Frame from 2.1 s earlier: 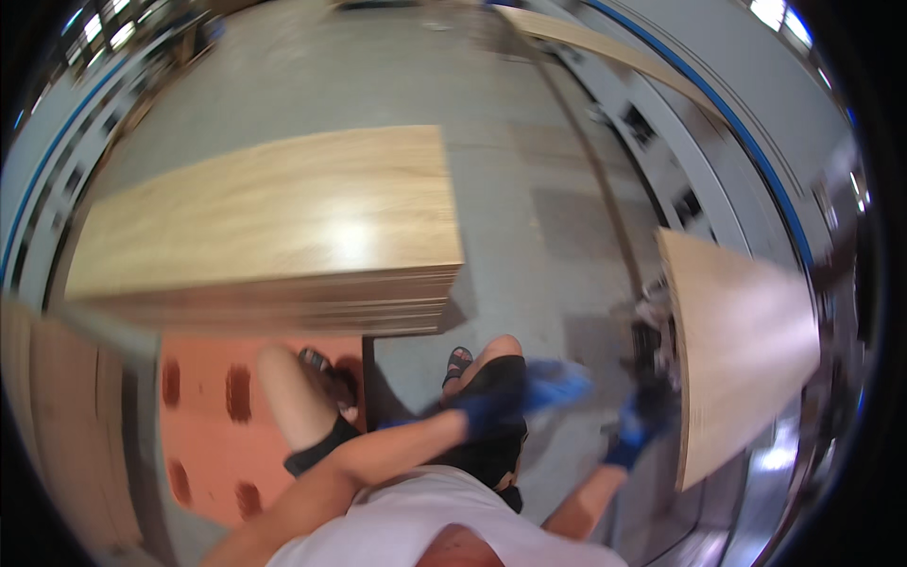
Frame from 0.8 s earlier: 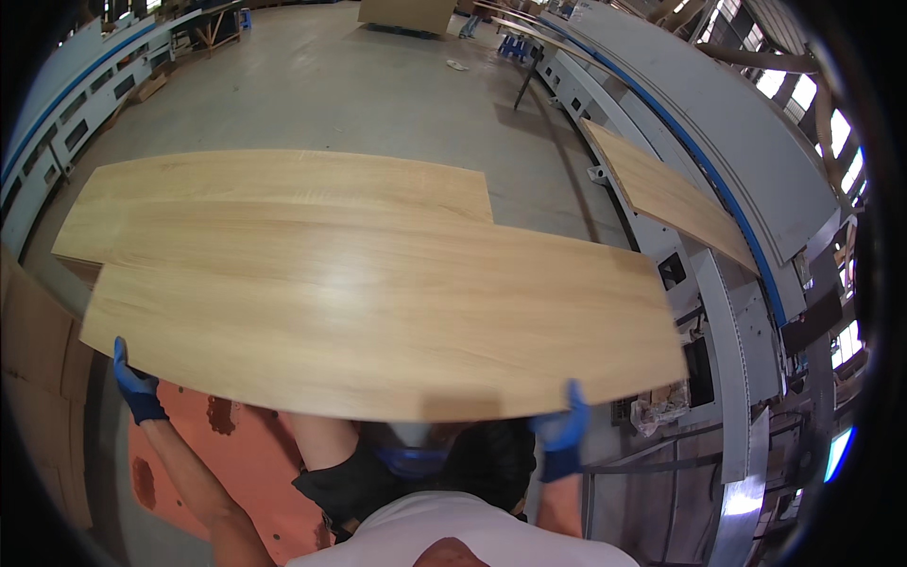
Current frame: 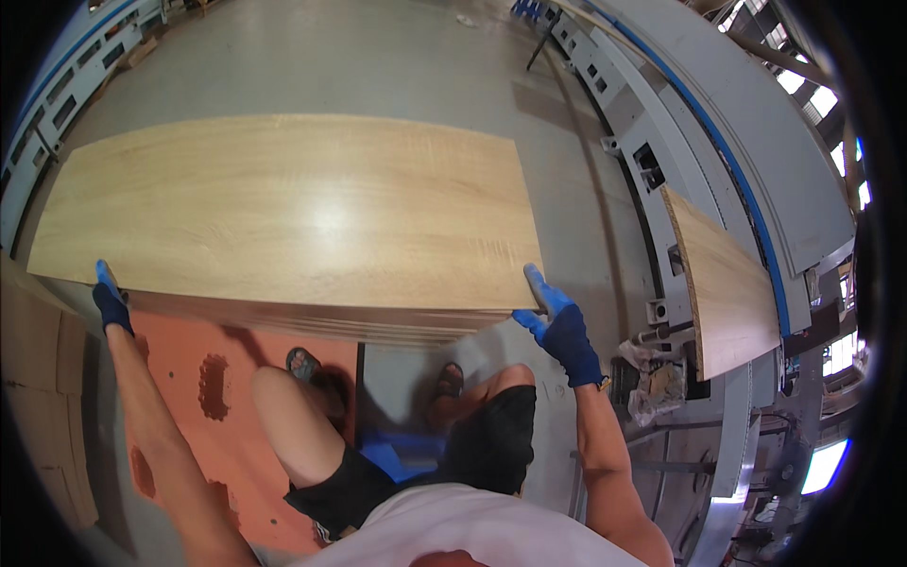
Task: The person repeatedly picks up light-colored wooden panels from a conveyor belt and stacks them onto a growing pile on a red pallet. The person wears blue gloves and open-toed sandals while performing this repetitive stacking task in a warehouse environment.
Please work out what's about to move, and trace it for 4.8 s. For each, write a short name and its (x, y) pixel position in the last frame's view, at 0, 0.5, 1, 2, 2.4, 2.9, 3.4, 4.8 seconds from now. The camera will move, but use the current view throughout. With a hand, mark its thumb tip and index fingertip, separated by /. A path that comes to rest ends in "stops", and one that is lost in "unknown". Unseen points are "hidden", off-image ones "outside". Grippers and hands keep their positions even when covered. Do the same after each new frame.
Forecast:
light wooden panel: (291, 210) (327, 212) (333, 211) (262, 231) (262, 231) (262, 231) hidden hidden
light wooden panel: (726, 291) (726, 291) (726, 291) (735, 416) (662, 429) (435, 393) (279, 232) (221, 213)
left hand: (109, 257)/(118, 263) (96, 247)/(102, 258) (102, 241)/(109, 253) (677, 461)/(669, 462) (388, 384)/(411, 361) (96, 363)/(108, 346) (110, 271)/(120, 270) (118, 236)/(128, 254)
right hand: (523, 317)/(538, 271) (508, 322)/(516, 275) (513, 322)/(519, 279) (721, 445)/(719, 429) (714, 470)/(710, 452) (674, 415)/(665, 395) (516, 365)/(533, 337) (529, 308)/(526, 276)

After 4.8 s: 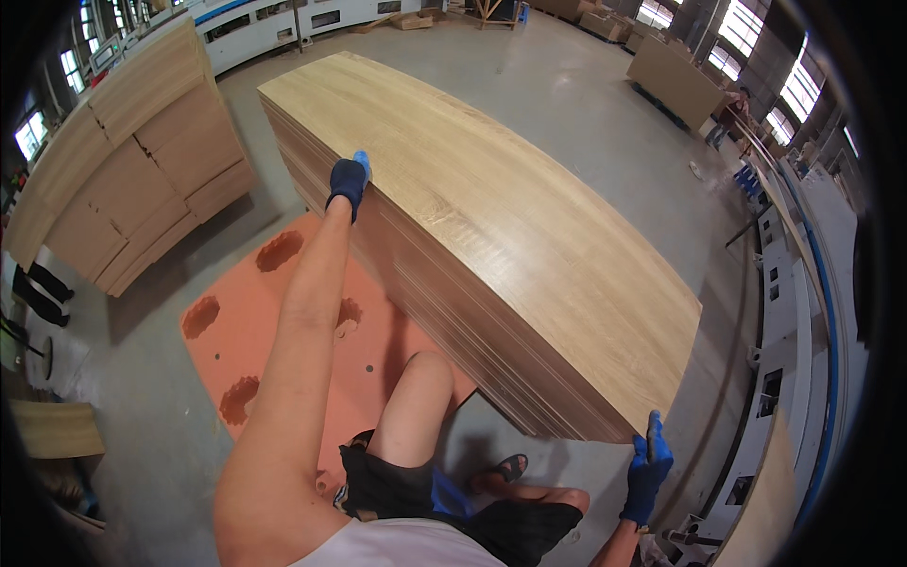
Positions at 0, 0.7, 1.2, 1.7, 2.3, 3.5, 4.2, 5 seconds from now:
light wooden panel: (489, 213) (560, 264) (560, 264) (560, 264) (560, 264) hidden hidden hidden
light wooden panel: (765, 503) (765, 503) hidden (644, 506) (673, 459) (492, 200) (499, 197) (700, 329)
left hand: (361, 150)/(355, 171) (547, 379)/(557, 364) unknown
right hand: (642, 440)/(657, 415) (626, 491)/(641, 479) unknown

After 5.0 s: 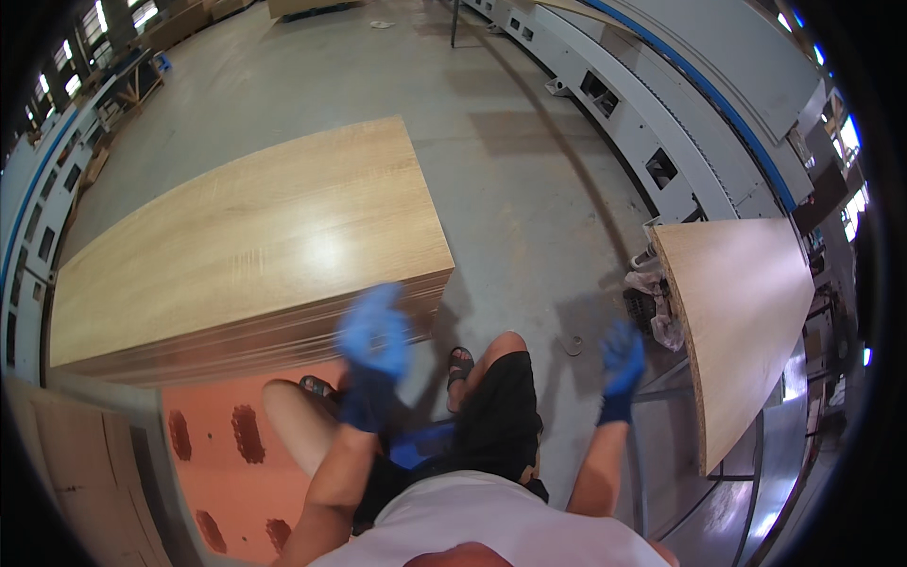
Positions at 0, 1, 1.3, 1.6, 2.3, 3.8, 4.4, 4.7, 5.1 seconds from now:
light wooden panel: (737, 319) (504, 283) (402, 347) (279, 295) (226, 257) (235, 234) stops
light wooden panel: hidden (517, 17) (517, 17) (517, 17) (517, 17) (517, 17) (744, 311) (712, 274) (509, 311)
left hand: (391, 320)/(390, 298) (237, 346)/(263, 330) (142, 424)/(150, 406) (119, 397)/(125, 385) (116, 341)/(121, 343) (130, 330)/(126, 336) (727, 432)/(713, 418) (661, 365)/(662, 364) (179, 379)/(206, 363)
right hand: (642, 340)/(634, 324) (773, 386)/(766, 369) (741, 360)/(727, 341) (488, 359)/(465, 355) (447, 293)/(444, 240) (459, 269)/(453, 232) (760, 409)/(749, 383) (732, 363)/(718, 340) (772, 378)/(764, 359)

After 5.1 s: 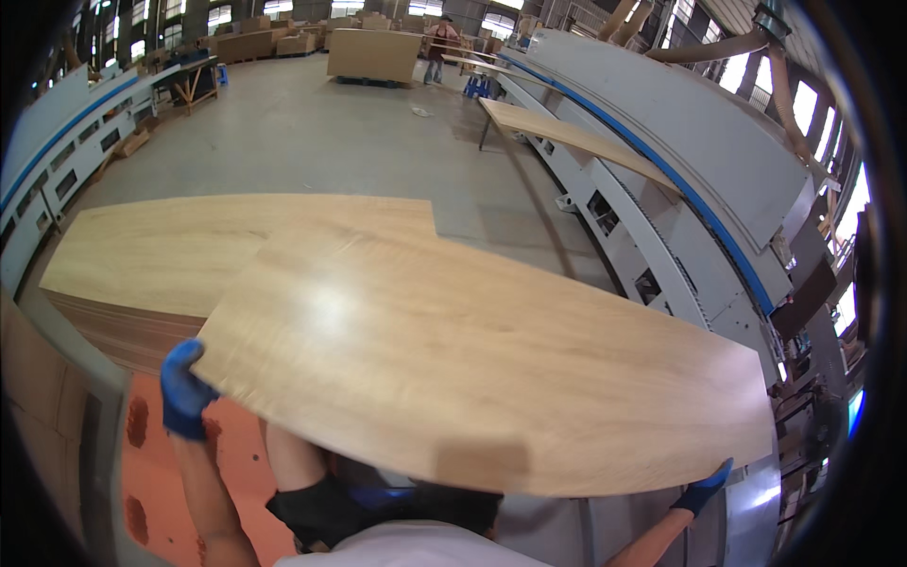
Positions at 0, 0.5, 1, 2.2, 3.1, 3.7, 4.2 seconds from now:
light wooden panel: (489, 361) (309, 310) (274, 281) (284, 262) (276, 258) stops
light wooden panel: (581, 137) (581, 137) (581, 137) (581, 137) (581, 137) (663, 354) (463, 366)
left hand: (194, 348)/(222, 346) (106, 341)/(118, 333) (114, 321)/(118, 322) (115, 290)/(119, 312) (269, 324)/(266, 301) (619, 413)/(623, 409) (201, 353)/(222, 341)
right hand: (732, 457)/(724, 442) (447, 410)/(425, 405) (486, 385)/(500, 355) (445, 334)/(442, 295) (573, 406)/(558, 394) (685, 420)/(671, 406) (725, 465)/(718, 451)

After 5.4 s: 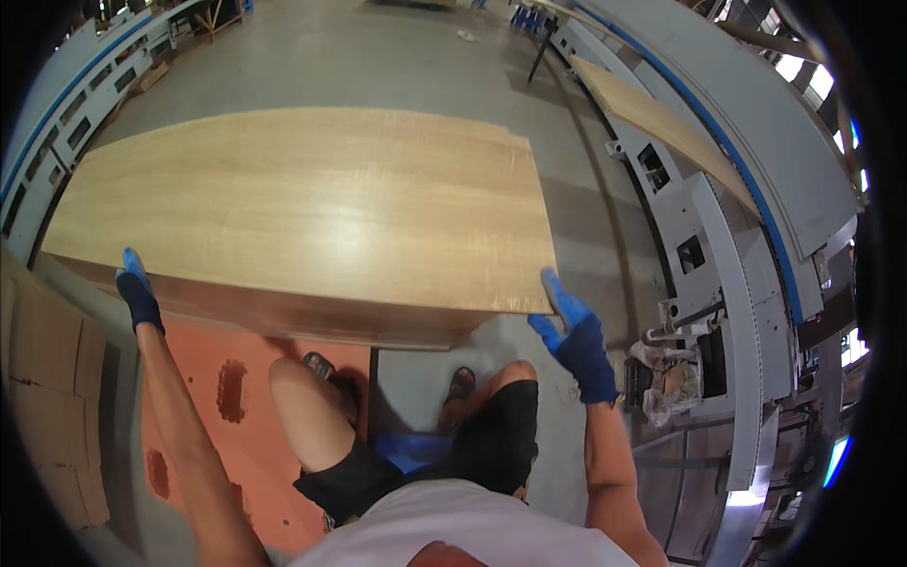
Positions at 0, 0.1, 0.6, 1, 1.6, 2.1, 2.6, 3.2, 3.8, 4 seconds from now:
light wooden panel: (319, 210) (312, 203) (323, 192) (311, 189) (302, 182) (302, 182) (302, 182) (302, 182) hidden hidden
light wooden panel: (666, 128) (666, 128) (666, 128) (666, 128) (666, 128) (743, 382) (715, 372) (475, 428) (325, 223) (322, 214)
left hand: (128, 253)/(136, 258) (121, 250)/(131, 257) (120, 238)/(127, 261) (110, 244)/(117, 262) (294, 282)/(305, 296) (702, 415)/(686, 421) (653, 406)/(653, 393) (120, 352)/(139, 322) (156, 276)/(152, 271) (139, 257)/(138, 257)
right hand: (537, 320)/(551, 272) (530, 308)/(542, 260) (523, 292)/(534, 245) (517, 287)/(527, 242) (586, 301)/(582, 282) (716, 451)/(716, 425) (701, 460)/(711, 432) (690, 426)/(683, 405) (535, 390)/(538, 356) (573, 320)/(596, 285)

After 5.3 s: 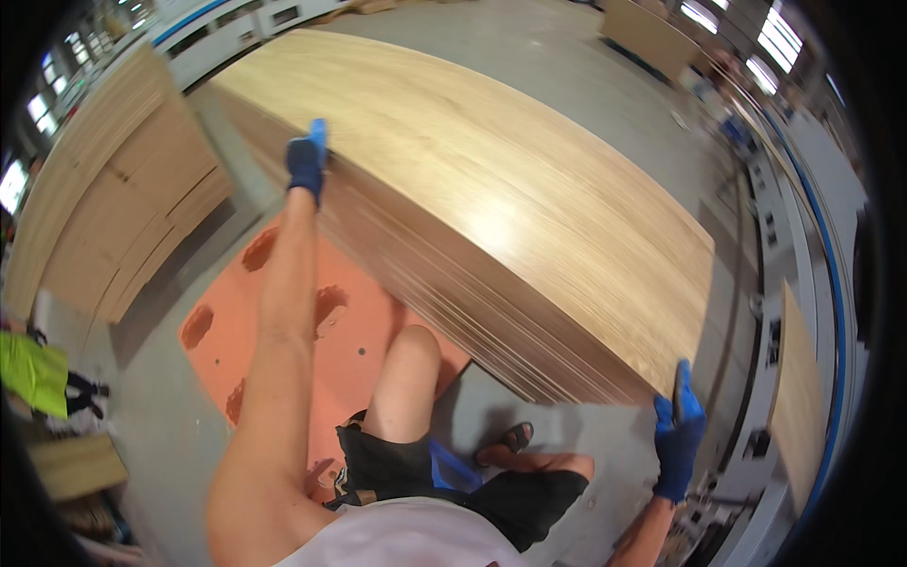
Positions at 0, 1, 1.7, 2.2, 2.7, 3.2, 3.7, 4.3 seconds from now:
light wooden panel: (489, 184) (463, 176) (576, 228) (576, 228) (576, 228) hidden hidden hidden
light wooden panel: (798, 390) (798, 390) outside (740, 519) (554, 412) (460, 223) (485, 201) (585, 218)
left hand: (315, 122)/(307, 147) (310, 123)/(307, 144) (572, 404)/(587, 385) (691, 507)/(689, 506) (272, 224)/(293, 213) (354, 187)/(336, 189) (326, 139)/(312, 148) (299, 117)/(293, 136)
right hand: (665, 396)/(685, 358) (666, 402)/(682, 366) outside outside/(694, 554) outside (640, 489)/(639, 470) (675, 456)/(701, 427) (660, 401)/(689, 371)

